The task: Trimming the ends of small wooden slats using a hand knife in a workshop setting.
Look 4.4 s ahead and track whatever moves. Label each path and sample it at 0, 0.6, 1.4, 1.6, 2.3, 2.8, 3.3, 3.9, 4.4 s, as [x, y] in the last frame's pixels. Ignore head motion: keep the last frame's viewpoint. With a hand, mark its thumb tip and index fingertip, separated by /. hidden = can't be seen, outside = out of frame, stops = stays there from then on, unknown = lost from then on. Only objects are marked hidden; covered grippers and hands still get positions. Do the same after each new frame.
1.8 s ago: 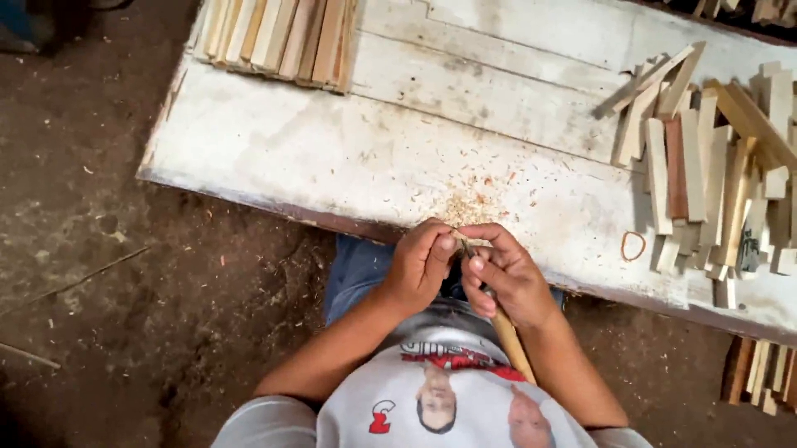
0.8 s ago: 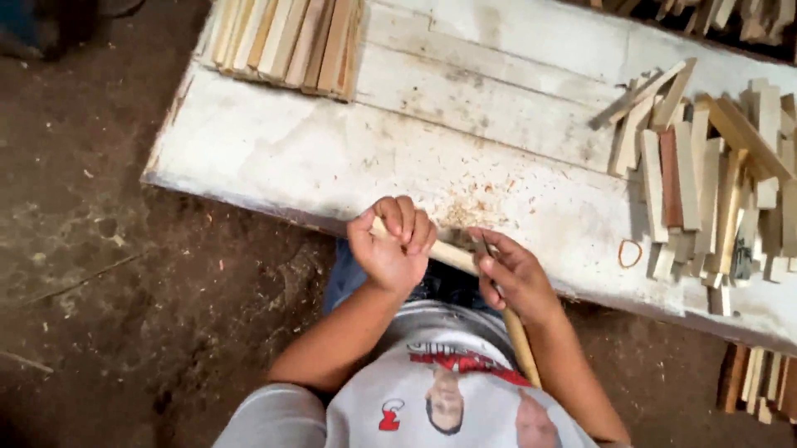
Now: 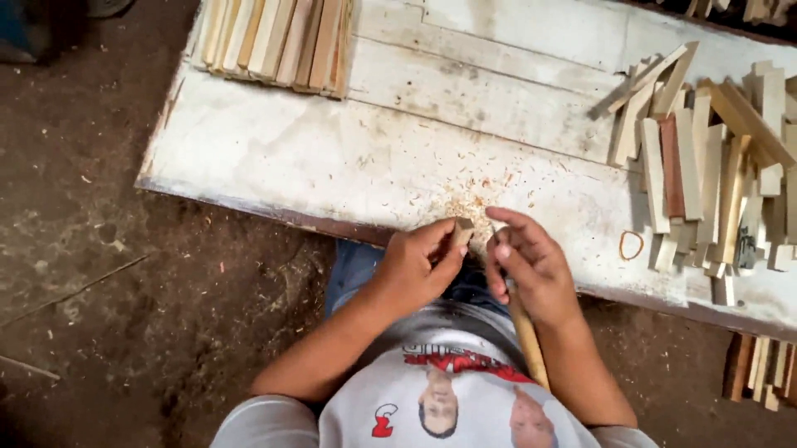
hand knife with long wooden handle: [521, 319] [511, 314] [501, 325] [500, 320] [496, 325] [514, 316] [499, 320] [499, 306] [453, 111]
pale wooden slat: [458, 239] [460, 241] [451, 244] [448, 242] [446, 244] [445, 255] [444, 252] [444, 243] [362, 68]
left hand: [468, 251]/[468, 222] [468, 248]/[465, 221] [456, 245]/[451, 246] [455, 245]/[449, 249] [439, 239]/[454, 245] [430, 242]/[453, 261] [431, 242]/[446, 255] [435, 229]/[445, 238] [345, 124]/[338, 107]
right hand: [499, 249]/[491, 213] [487, 249]/[477, 226] [470, 263]/[460, 233] [470, 261]/[459, 235] [466, 266]/[455, 232] [490, 245]/[479, 221] [467, 256]/[455, 235] [451, 251]/[452, 210] [374, 3]/outside

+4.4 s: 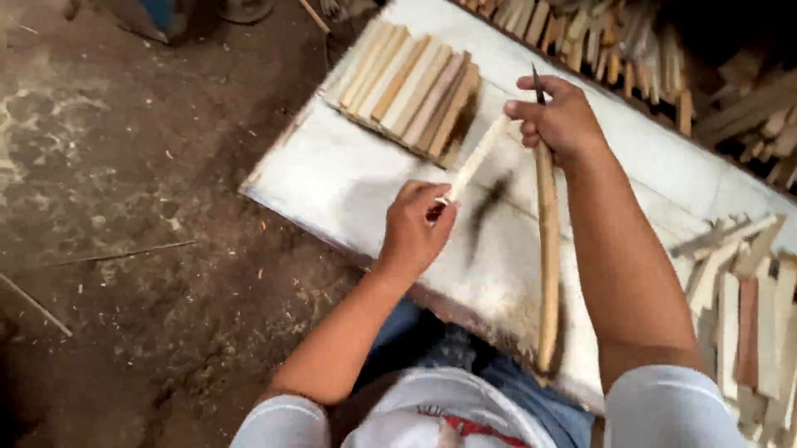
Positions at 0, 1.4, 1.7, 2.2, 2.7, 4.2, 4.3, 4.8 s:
hand knife with long wooden handle: [548, 218] outside outside outside outside [593, 441] [598, 441] [588, 445]
pale wooden slat: [478, 157] [431, 100] stops
pale wooden slat with brown streak: [735, 235] [755, 225] [741, 271] [640, 365] [622, 373] [568, 381] [572, 368] [571, 358]
left hand: [453, 204]/[451, 187] [732, 228]/[731, 235] [726, 259]/[739, 249] [613, 358]/[630, 333] [602, 373]/[610, 345] [575, 382]/[562, 374] [570, 368]/[566, 359] [560, 349]/[558, 352]
right hand: [508, 107]/[519, 87] outside/[705, 406] [715, 430]/[700, 392] [626, 394]/[631, 343] [609, 379]/[609, 345] [586, 359]/[580, 332] [593, 367]/[586, 336] [572, 374]/[565, 336]

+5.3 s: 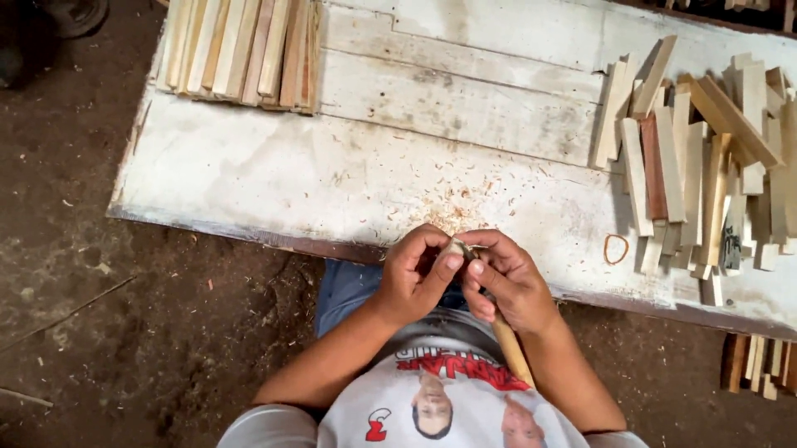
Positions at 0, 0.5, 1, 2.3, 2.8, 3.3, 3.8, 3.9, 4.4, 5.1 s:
hand knife with long wooden handle: [501, 326] [505, 317] [505, 316] [505, 324] [506, 323] [500, 330] [501, 329] [501, 329] [524, 319] [489, 332]
pale wooden slat with brown streak: [451, 251] [459, 253] [460, 261] [463, 236] [460, 242] [450, 244] [449, 248] [450, 248] [434, 257] [440, 249]
left hand: [458, 253]/[453, 254] [454, 253]/[463, 266] [449, 256]/[459, 273] [458, 252]/[460, 225] [462, 253]/[467, 224] [454, 246]/[453, 259] [459, 251]/[453, 263] [457, 250]/[452, 262] [440, 266]/[444, 258] [433, 252]/[434, 253]
right hand: [472, 266]/[459, 242] [486, 251]/[475, 228] [481, 246]/[472, 222] [483, 263]/[478, 224] [479, 260]/[470, 229] [475, 272]/[463, 233] [473, 271]/[460, 243] [473, 270]/[460, 243] [502, 240]/[494, 213] [457, 274]/[444, 244]

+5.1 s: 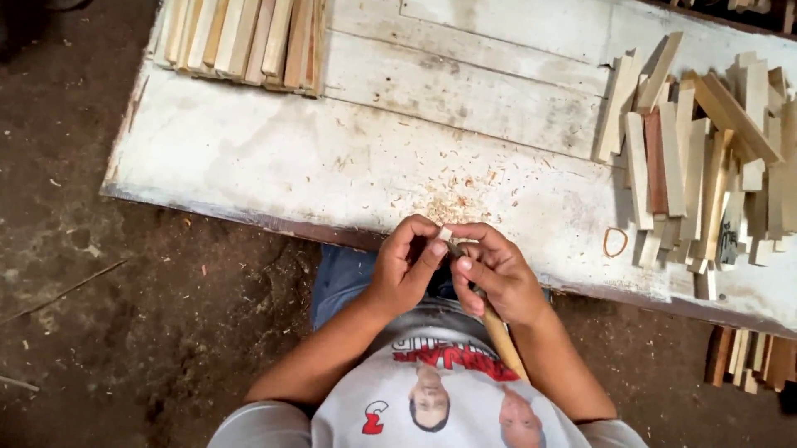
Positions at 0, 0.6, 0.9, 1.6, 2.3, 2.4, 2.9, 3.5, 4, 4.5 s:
hand knife with long wooden handle: [491, 320] [495, 320] [488, 322] [489, 323] [490, 324] [487, 323] [514, 311] [488, 303] [424, 129] [330, 56]
pale wooden slat with brown streak: [443, 236] [443, 233] [444, 238] [444, 242] [439, 238] [441, 240] [444, 254] [413, 287] [324, 88] [225, 3]
left hand: [437, 240]/[436, 241] [431, 232]/[447, 239] [441, 240]/[440, 242] [442, 243]/[433, 246] [426, 237]/[440, 241] [436, 238]/[444, 240] [429, 241]/[453, 267] [416, 225]/[429, 240] [311, 144]/[297, 119] [213, 45]/[211, 42]
right hand: [460, 262]/[448, 232] [471, 258]/[458, 216] [460, 265]/[448, 227] [459, 265]/[446, 236] [462, 266]/[450, 222] [458, 267]/[446, 227] [490, 231]/[479, 210] [434, 245]/[434, 206] [334, 20]/[340, 9] outside

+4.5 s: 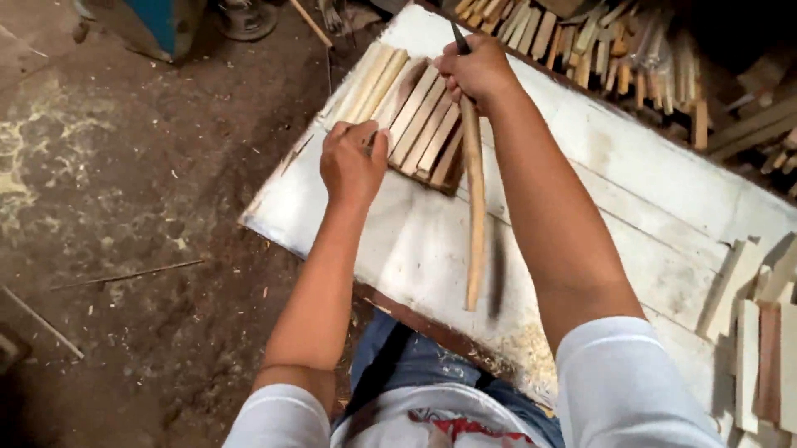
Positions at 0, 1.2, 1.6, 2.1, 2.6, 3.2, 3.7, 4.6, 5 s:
hand knife with long wooden handle: [474, 168] outside outside outside outside outside outside outside outside
pale wooden slat with brown streak: [397, 97] [380, 115] stops
pale wooden slat: [731, 290] [740, 295] [741, 285] [614, 397] [606, 396] [615, 417] [562, 404] [542, 403] [541, 399]
left hand: [381, 132]/[378, 128] [755, 291]/[753, 280] [773, 262]/[758, 269] [622, 401]/[619, 372] [589, 406]/[607, 388] [611, 427]/[626, 411] [565, 412]/[563, 398] [549, 411]/[544, 404] [548, 413]/[541, 396]
right hand: [438, 60]/[446, 59] outside/[733, 445] outside [660, 445]/[662, 391] [612, 435]/[616, 390] [627, 437]/[624, 398] [587, 443]/[578, 388] [582, 411]/[572, 378] [576, 405]/[571, 376]

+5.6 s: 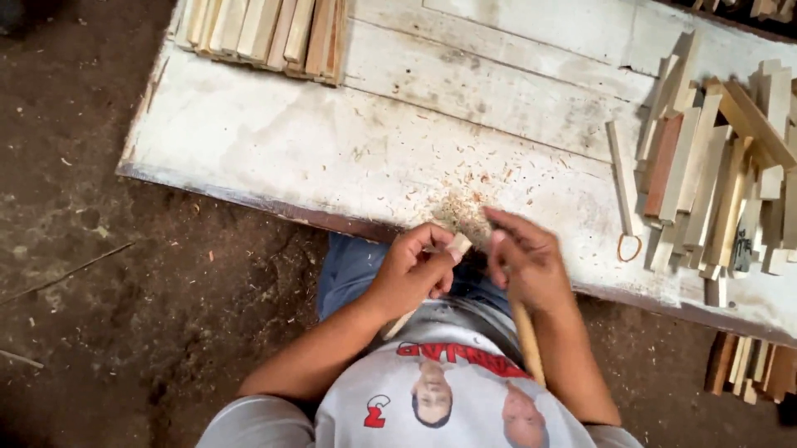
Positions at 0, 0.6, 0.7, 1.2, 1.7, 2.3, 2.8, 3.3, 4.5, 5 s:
hand knife with long wooden handle: [522, 317] [492, 321] [492, 322] [494, 316] [489, 318] [507, 320] [527, 317] [501, 314] [497, 320] [493, 314]
pale wooden slat: [433, 274] [446, 235] [447, 236] [447, 237] [445, 238] [413, 249] [444, 272] [460, 232] [443, 232] [442, 234]
left hand: [457, 255]/[453, 249] [444, 242]/[441, 233] [443, 242]/[440, 234] [445, 243]/[440, 236] [434, 234]/[445, 248] [358, 194]/[379, 236] [435, 282]/[457, 263] [457, 238]/[462, 207] [446, 238]/[443, 238] [449, 239]/[443, 242]
right hand: [499, 236]/[488, 213] [463, 261]/[453, 225] [463, 260]/[452, 227] [461, 255]/[449, 228] [459, 261]/[446, 227] [476, 255]/[471, 220] [481, 256]/[486, 217] [474, 252]/[470, 217] [469, 258]/[459, 218] [465, 255]/[453, 230]

